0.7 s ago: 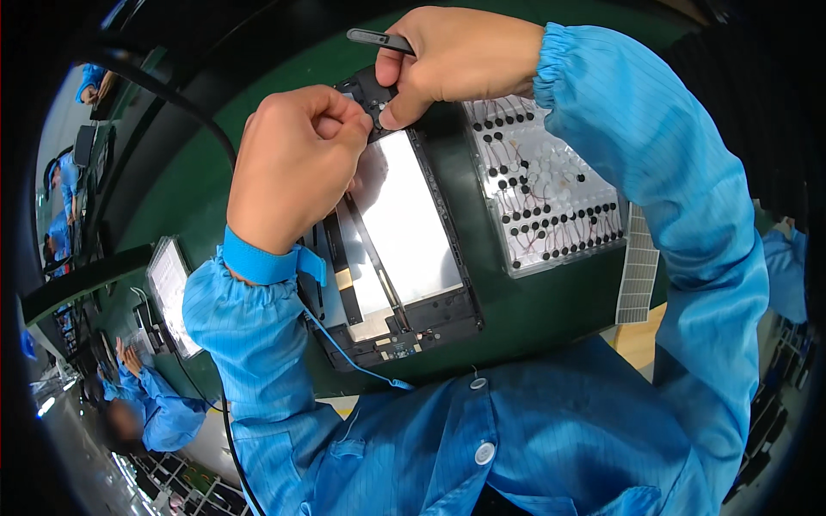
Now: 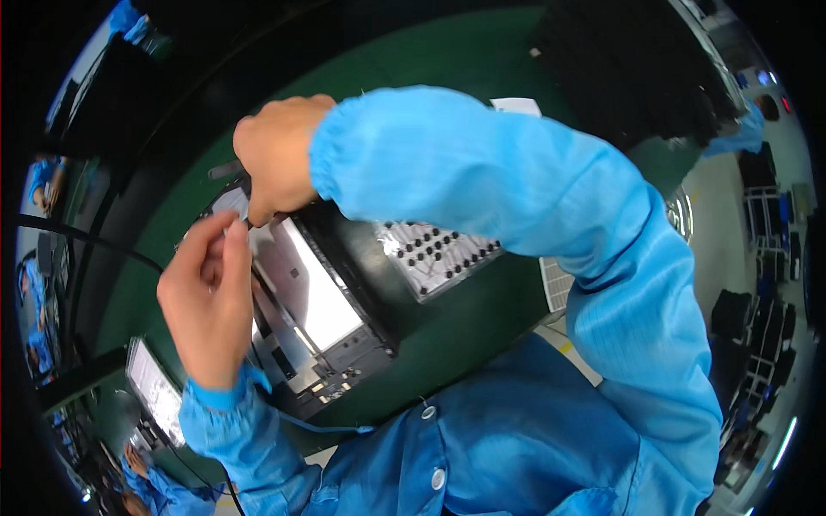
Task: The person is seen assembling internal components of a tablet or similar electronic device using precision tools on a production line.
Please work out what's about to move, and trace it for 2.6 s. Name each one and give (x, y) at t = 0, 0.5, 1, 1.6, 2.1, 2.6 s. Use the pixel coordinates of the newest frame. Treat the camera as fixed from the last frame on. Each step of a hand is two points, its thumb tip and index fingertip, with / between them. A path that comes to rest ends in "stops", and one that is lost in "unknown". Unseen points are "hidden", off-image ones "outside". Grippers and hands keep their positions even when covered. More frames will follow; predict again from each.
black tweezers: (232, 168) (417, 104) (551, 95) (531, 93) (527, 92) (586, 97)
left hand: (237, 233)/(236, 224) (523, 337)/(521, 319) (542, 179)/(523, 150) stops
right hand: (267, 213)/(280, 163) (630, 168)/(608, 179) (532, 91)/(525, 90) (521, 99)/(515, 87) (517, 103)/(514, 89) (569, 106)/(561, 90)

